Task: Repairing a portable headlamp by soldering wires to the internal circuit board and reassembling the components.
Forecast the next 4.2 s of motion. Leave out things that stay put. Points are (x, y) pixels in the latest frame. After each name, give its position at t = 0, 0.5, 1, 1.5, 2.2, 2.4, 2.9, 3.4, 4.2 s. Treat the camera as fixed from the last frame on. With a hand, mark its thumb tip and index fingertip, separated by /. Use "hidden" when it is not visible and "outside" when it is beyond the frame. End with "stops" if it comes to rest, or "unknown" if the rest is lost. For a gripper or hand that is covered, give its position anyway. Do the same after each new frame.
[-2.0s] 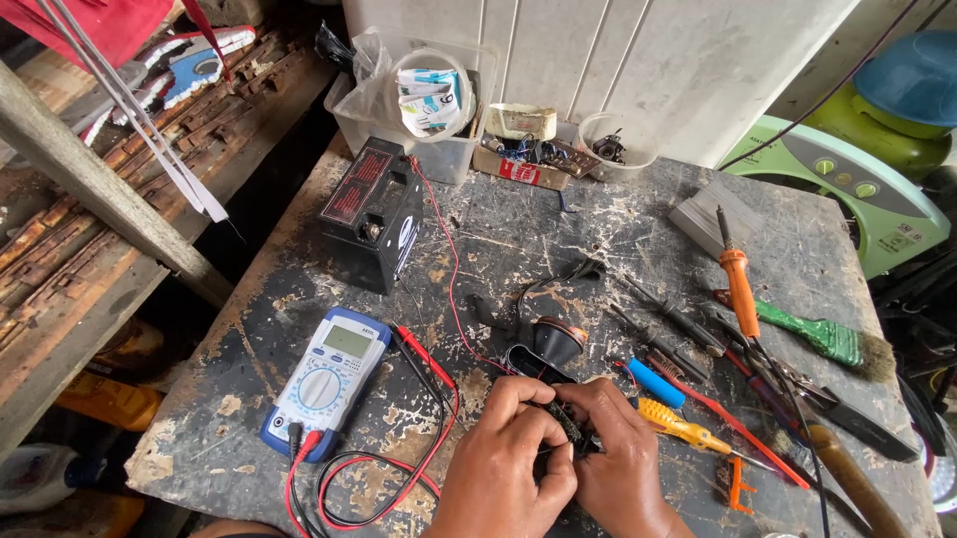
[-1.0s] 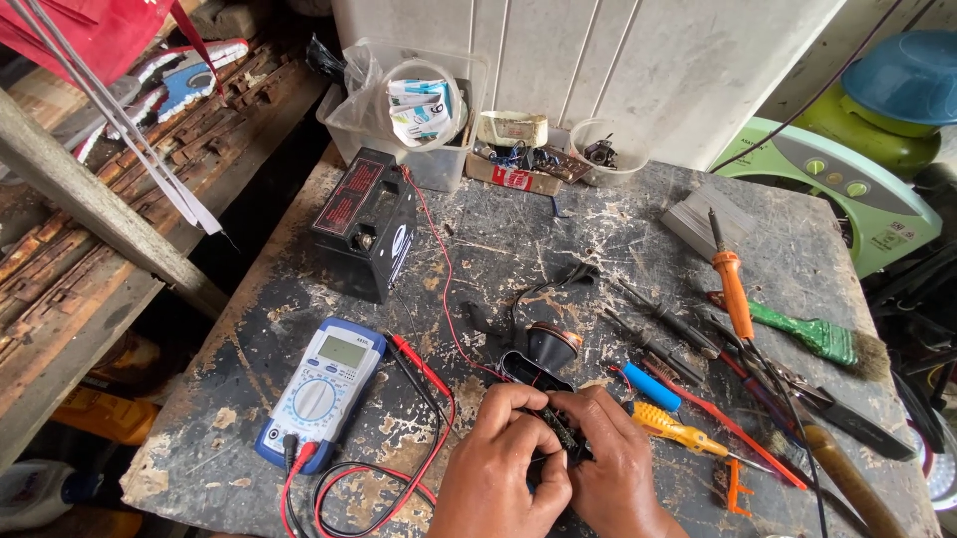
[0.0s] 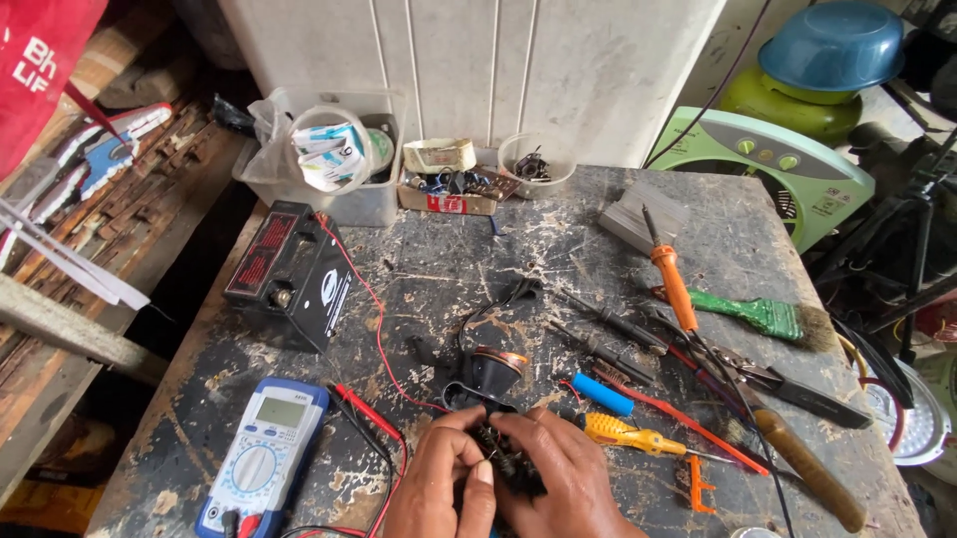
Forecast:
small green circuit board: (505, 453) (500, 453) (500, 464) (498, 460) (487, 471) (491, 475) (503, 469) (501, 461) (513, 462)
left hand: (484, 468)/(484, 473) (476, 462)/(478, 461) (480, 465)/(479, 465) (473, 470)/(468, 473) (463, 478)/(459, 483) (460, 477)/(457, 480) (468, 491)/(466, 486) (464, 491)/(464, 486) (489, 494)/(483, 494)
right hand: (494, 462)/(496, 419) (510, 390)/(505, 351) (511, 393)/(502, 377) (506, 395)/(498, 381) (523, 480)/(517, 446) (496, 503)/(495, 452) (511, 474)/(487, 436) (505, 469)/(493, 437) (517, 467)/(505, 441)

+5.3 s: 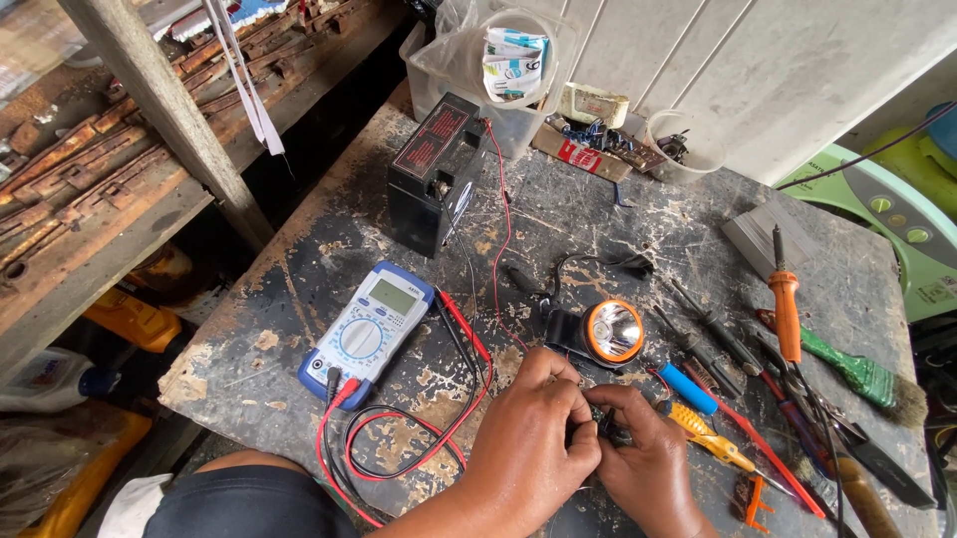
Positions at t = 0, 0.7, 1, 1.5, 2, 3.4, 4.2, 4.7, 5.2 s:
small green circuit board: (607, 423) (606, 424) (605, 427) (604, 426) (605, 427) (597, 412) (597, 401) (597, 403) (605, 413)
left hand: (580, 427)/(575, 431) (577, 425)/(573, 430) (577, 426)/(571, 430) (578, 425)/(573, 429) (582, 424)/(576, 429) (580, 433)/(577, 429) (554, 367)/(549, 359) (577, 411)/(569, 411) (584, 435)/(578, 431)
right hand: (597, 432)/(586, 400) (599, 435)/(586, 404) (598, 437)/(587, 403) (593, 432)/(585, 400) (594, 431)/(588, 404) (592, 425)/(593, 396) (592, 416)/(599, 386) (594, 412)/(585, 376) (599, 417)/(579, 377)

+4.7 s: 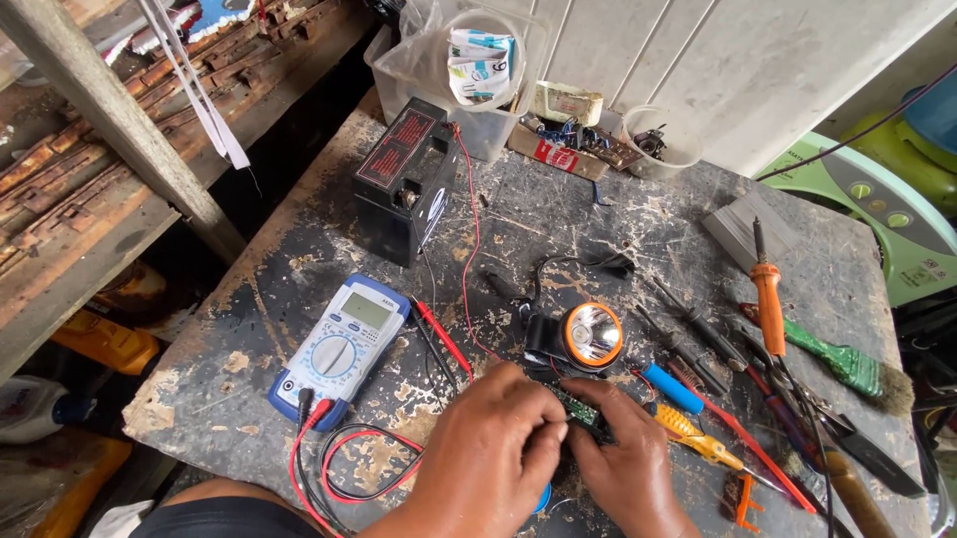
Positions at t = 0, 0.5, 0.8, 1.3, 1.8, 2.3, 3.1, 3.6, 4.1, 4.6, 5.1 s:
left hand: (556, 424)/(548, 425) (566, 447)/(559, 443) (571, 437)/(560, 437) (571, 435)/(562, 438) (564, 437)/(558, 438) (560, 437)/(555, 438) (565, 437)/(556, 437) (564, 438)/(556, 438) (555, 403)/(550, 405) (489, 442)/(492, 447) (465, 480)/(499, 453)
right hand: (578, 421)/(566, 384) (584, 424)/(561, 385) (570, 418)/(567, 384) (577, 419)/(564, 382) (574, 418)/(562, 382) (566, 416)/(560, 385) (561, 417)/(559, 386) (561, 416)/(559, 387) (569, 432)/(567, 393) (577, 434)/(583, 414) (623, 491)/(622, 450)

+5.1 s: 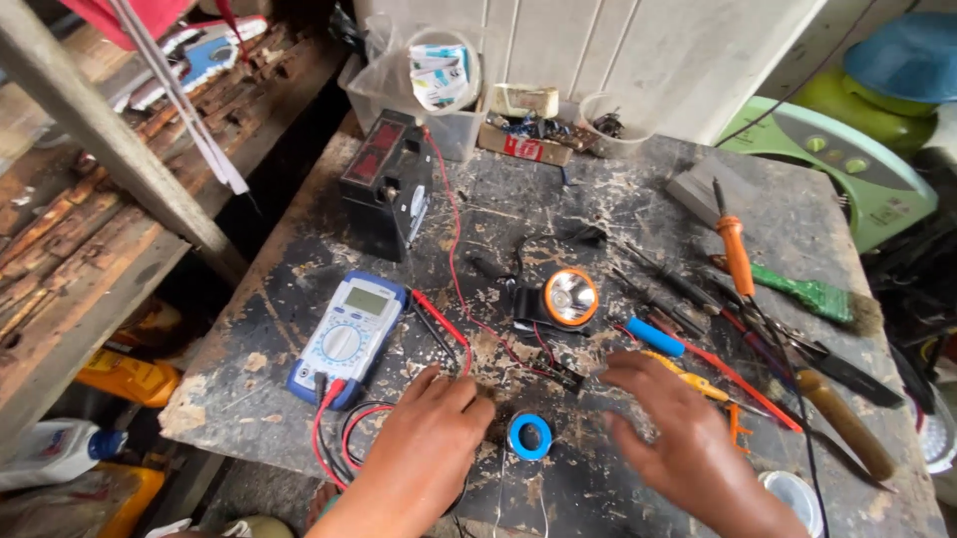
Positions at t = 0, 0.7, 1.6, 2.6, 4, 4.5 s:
blue cylindrical battery cell: (653, 338) (654, 331) (649, 451) (609, 469) (592, 467) (594, 468)
left hand: (471, 434)/(498, 407) (481, 406)/(491, 392) (644, 444)/(646, 399) (595, 447)/(591, 455) (585, 441)/(583, 447) (586, 440)/(581, 449)
right hand: (608, 416)/(602, 380) (663, 346)/(655, 326) (658, 465)/(644, 447) (626, 460)/(621, 458) (605, 433)/(600, 445) (601, 438)/(595, 430)

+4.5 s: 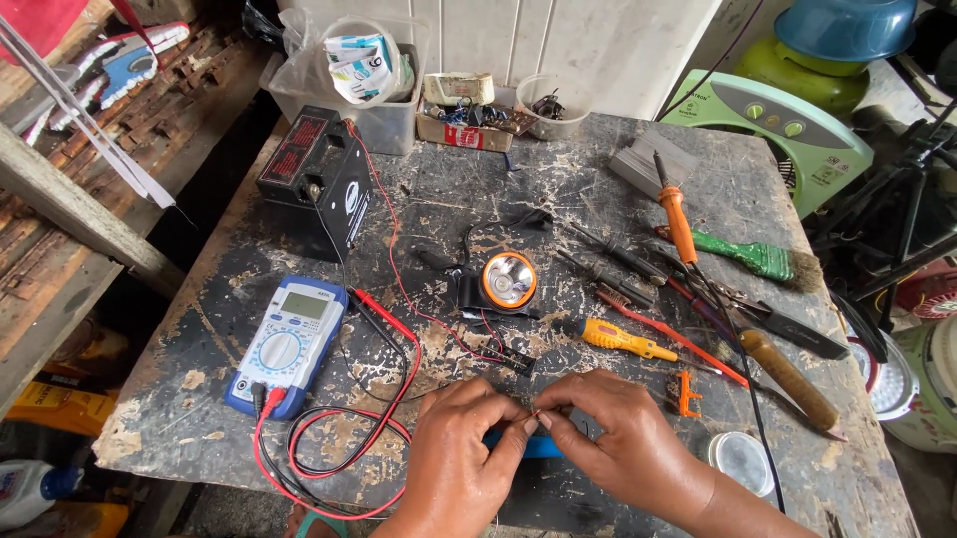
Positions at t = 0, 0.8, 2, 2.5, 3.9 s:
blue spool of solder wire: hidden (481, 422) (434, 392) stops
left hand: (529, 419)/(527, 429) (492, 442)/(481, 420) (483, 421)/(498, 420) (497, 426)/(509, 426) (533, 450)/(506, 464)
right hand: (542, 415)/(537, 408) (553, 399)/(552, 403) (527, 410)/(525, 412) (531, 416)/(526, 418) (523, 361)/(524, 359)

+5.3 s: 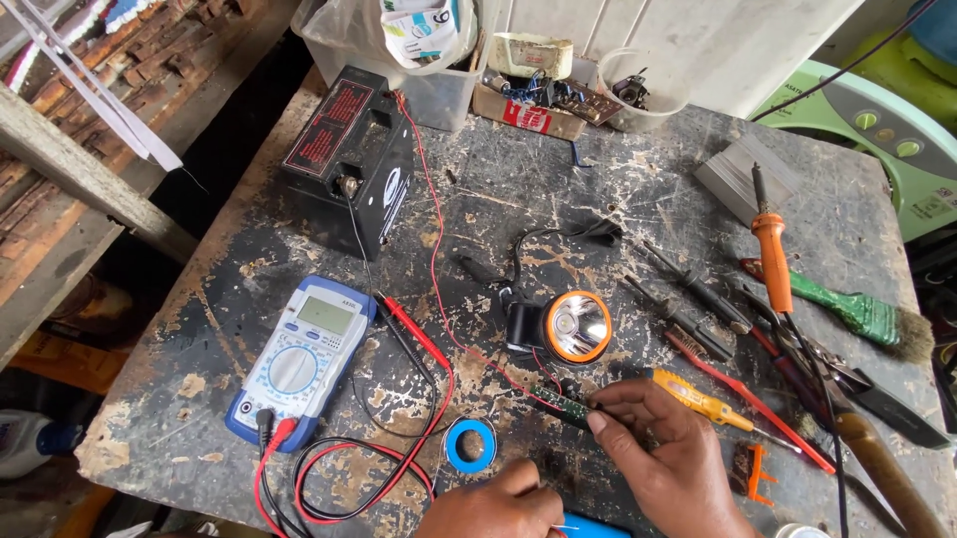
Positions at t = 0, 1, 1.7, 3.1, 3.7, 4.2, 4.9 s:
blue cylindrical battery cell: (594, 528) (598, 529) (600, 535) (613, 530) (620, 534) outside (612, 531)
left hand: (584, 535)/(539, 529) (573, 487)/(559, 484) (568, 502)/(559, 506) (585, 498)/(580, 505) (591, 500)/(589, 501) (593, 506)/(589, 512) (572, 501)/(570, 506)
right hand: (595, 418)/(595, 406) (588, 498)/(582, 462) (599, 506)/(609, 514) (610, 499)/(610, 502) (620, 490)/(619, 493) (621, 508)/(628, 503) (770, 299)/(775, 273)

